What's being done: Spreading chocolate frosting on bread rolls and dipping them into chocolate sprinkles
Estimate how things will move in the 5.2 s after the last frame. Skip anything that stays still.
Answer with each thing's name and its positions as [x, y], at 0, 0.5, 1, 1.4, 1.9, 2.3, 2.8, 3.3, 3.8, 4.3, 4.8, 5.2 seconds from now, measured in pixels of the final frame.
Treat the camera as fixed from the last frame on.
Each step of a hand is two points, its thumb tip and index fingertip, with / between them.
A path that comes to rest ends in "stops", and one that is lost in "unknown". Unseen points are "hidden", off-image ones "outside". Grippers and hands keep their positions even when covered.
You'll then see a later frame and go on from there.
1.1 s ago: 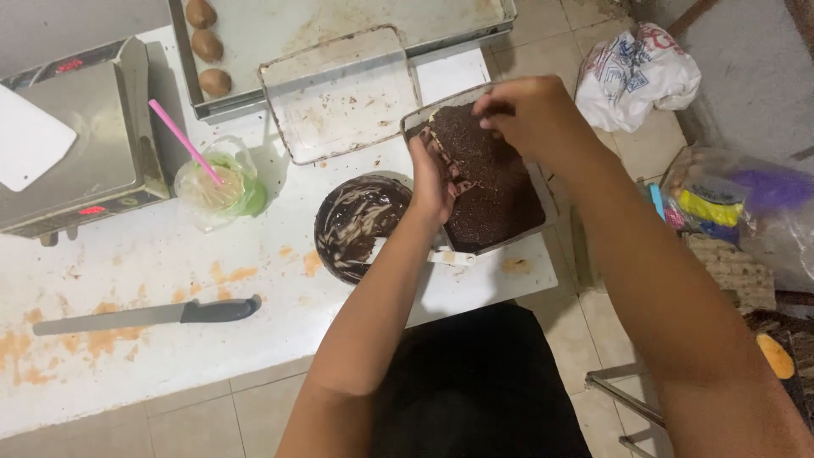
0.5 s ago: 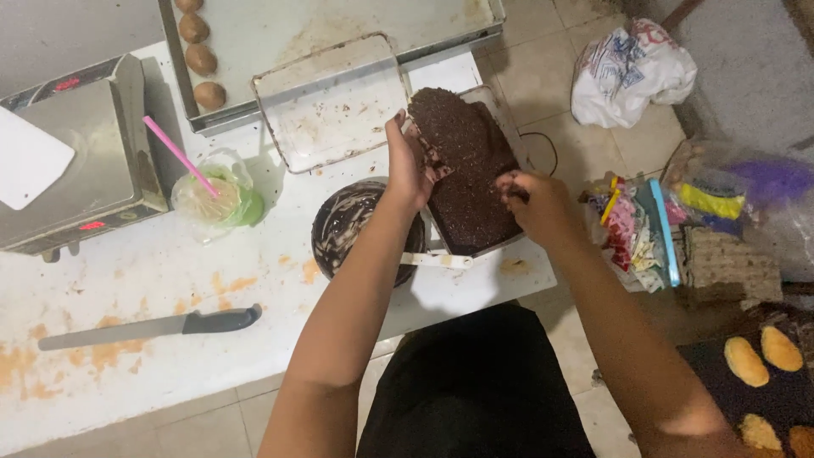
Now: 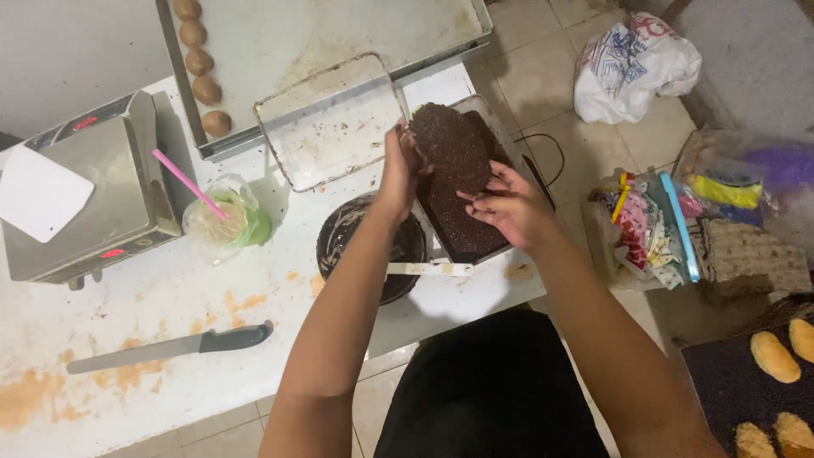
chocolate sprinkle-coated bread roll: [450, 148] [465, 146] [459, 147] [462, 149] [495, 159] [742, 203] outside [773, 382] [779, 378] hidden hidden hidden
left hand: [391, 124]/[426, 138] [409, 111]/[420, 119] [398, 110]/[414, 124] [400, 117]/[412, 132] [399, 127]/[425, 138] [543, 132]/[569, 162] [721, 301]/[744, 323] [699, 342]/[697, 354] [710, 347]/[709, 371] [649, 328]/[662, 349] [478, 189]/[470, 149] [505, 202]/[509, 171]
right hand: [475, 208]/[480, 165] [470, 195]/[502, 165] [460, 209]/[486, 164] [463, 203]/[487, 166] [461, 205]/[492, 169] [646, 247]/[656, 203] [772, 397]/[797, 386] [742, 399]/[747, 398] [747, 394]/[747, 399] [741, 389]/[742, 377] [505, 203]/[494, 186] [531, 133]/[471, 155]

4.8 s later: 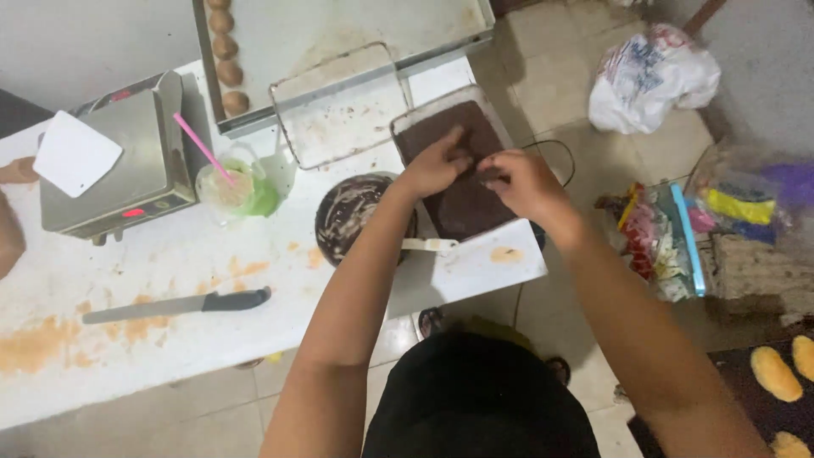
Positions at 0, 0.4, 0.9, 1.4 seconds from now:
left hand: [463, 165]/[460, 127] [483, 173]/[493, 147] [439, 138]/[450, 110] [418, 157]/[423, 132]
right hand: [491, 183]/[481, 165] [516, 109]/[456, 128] [516, 110]/[484, 116] [497, 181]/[478, 162]

